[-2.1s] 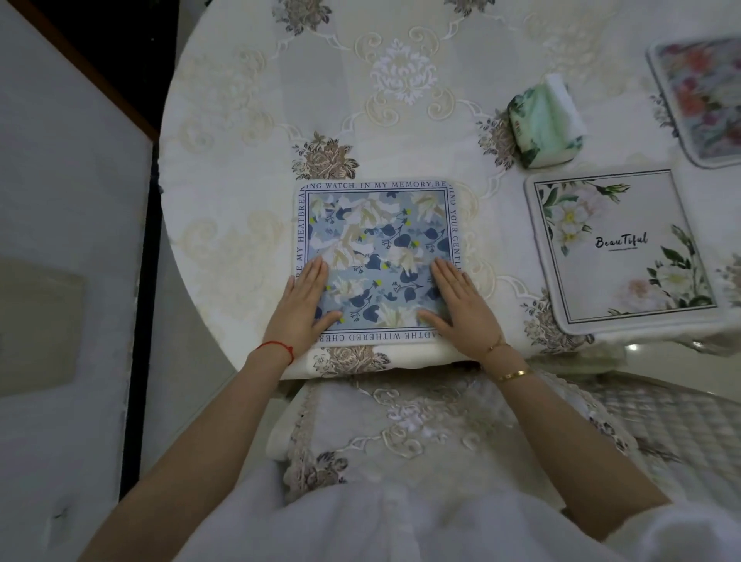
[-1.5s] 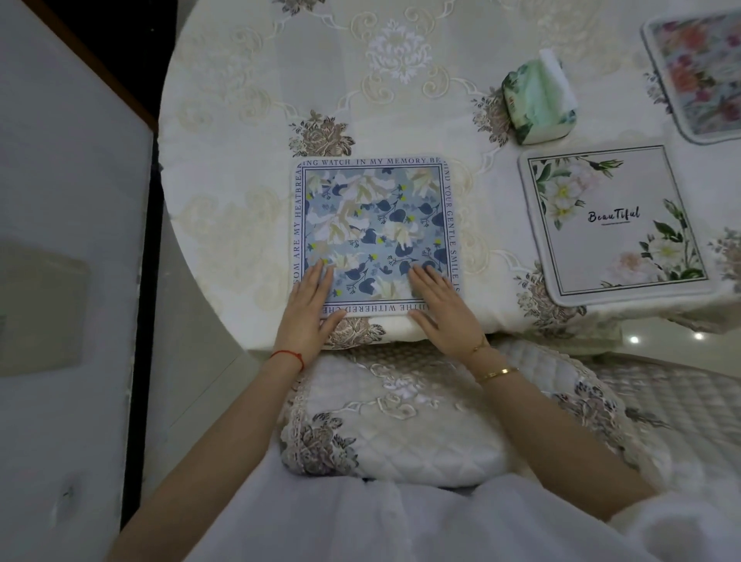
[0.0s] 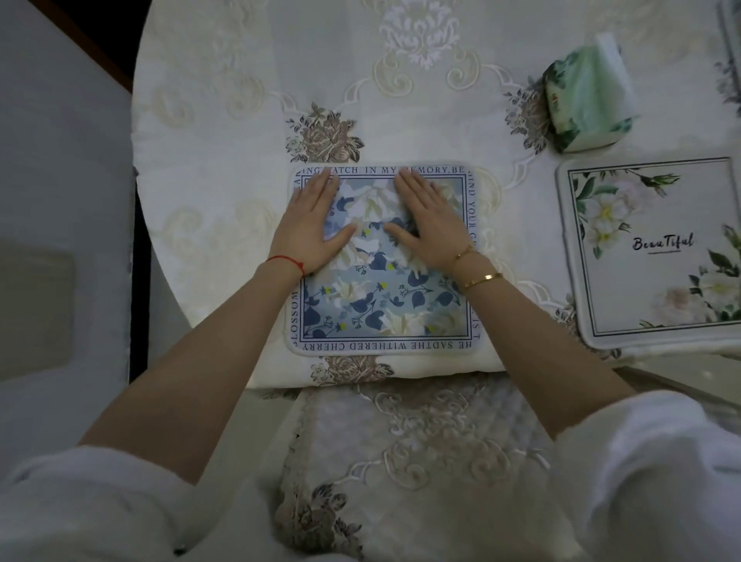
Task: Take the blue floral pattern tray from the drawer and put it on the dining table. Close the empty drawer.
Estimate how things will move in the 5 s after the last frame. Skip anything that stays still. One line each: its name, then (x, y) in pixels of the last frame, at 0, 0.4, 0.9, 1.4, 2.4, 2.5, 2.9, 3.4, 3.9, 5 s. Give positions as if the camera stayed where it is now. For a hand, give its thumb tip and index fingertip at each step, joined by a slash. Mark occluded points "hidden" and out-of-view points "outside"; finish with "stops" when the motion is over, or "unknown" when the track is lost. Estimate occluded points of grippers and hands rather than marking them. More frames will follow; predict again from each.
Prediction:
left hand: (353, 223)/(335, 174) (359, 213)/(339, 162) (344, 215)/(325, 166) (352, 276)/(334, 228) (346, 347)/(324, 298) (343, 349)/(319, 302) (333, 352)/(322, 312) (342, 415)/(339, 382) (362, 479)/(360, 442) outside
right hand: (387, 223)/(402, 176) (403, 215)/(427, 160) (414, 217)/(432, 167) (384, 278)/(394, 233) (425, 345)/(440, 297) (433, 344)/(449, 297) (458, 346)/(466, 311) (521, 413)/(531, 376) (553, 497)/(568, 461) outside

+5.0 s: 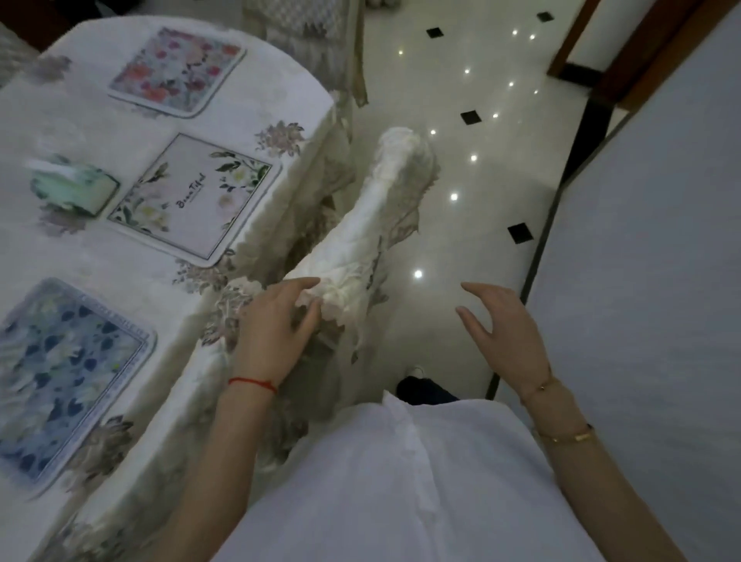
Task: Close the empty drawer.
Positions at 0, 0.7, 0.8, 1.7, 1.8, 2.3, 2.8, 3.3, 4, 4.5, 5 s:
left hand: (317, 301)/(318, 284) (461, 148)/(459, 141) (464, 124)/(462, 116) outside outside outside outside outside outside outside outside
right hand: (461, 312)/(465, 288) (560, 181)/(565, 166) (560, 153)/(564, 140) outside outside outside outside outside outside outside outside

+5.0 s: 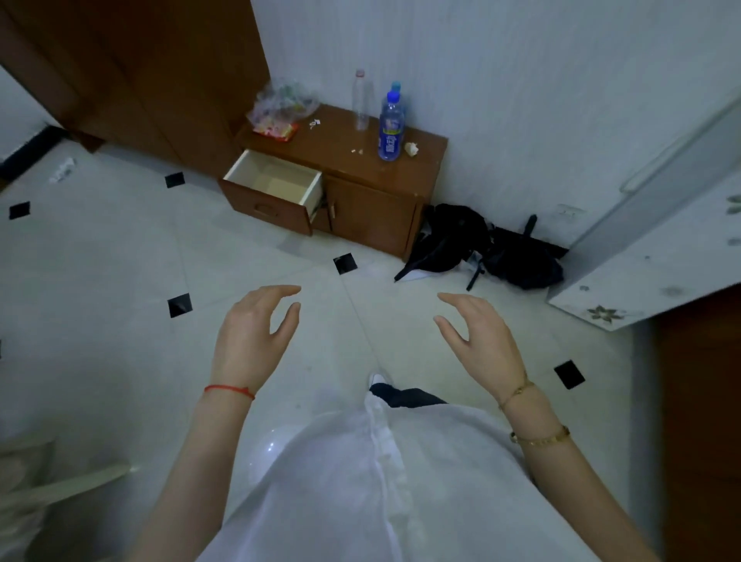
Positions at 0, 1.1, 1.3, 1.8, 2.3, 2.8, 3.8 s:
brown wooden drawer with white sides: (273, 188) (273, 188) (273, 188) (273, 188) (273, 188) (275, 183) (286, 174)
left hand: (292, 308)/(294, 292) (121, 87)/(126, 79) (131, 75)/(136, 68) (165, 55)/(171, 51) (204, 136)/(208, 132) (236, 189)/(238, 182) (250, 172)/(251, 161)
right hand: (440, 321)/(443, 300) (232, 111)/(238, 102) (229, 98)/(238, 91) (243, 87)/(253, 84) (262, 166)/(268, 165) (269, 199)/(278, 195) (280, 184)/(292, 174)

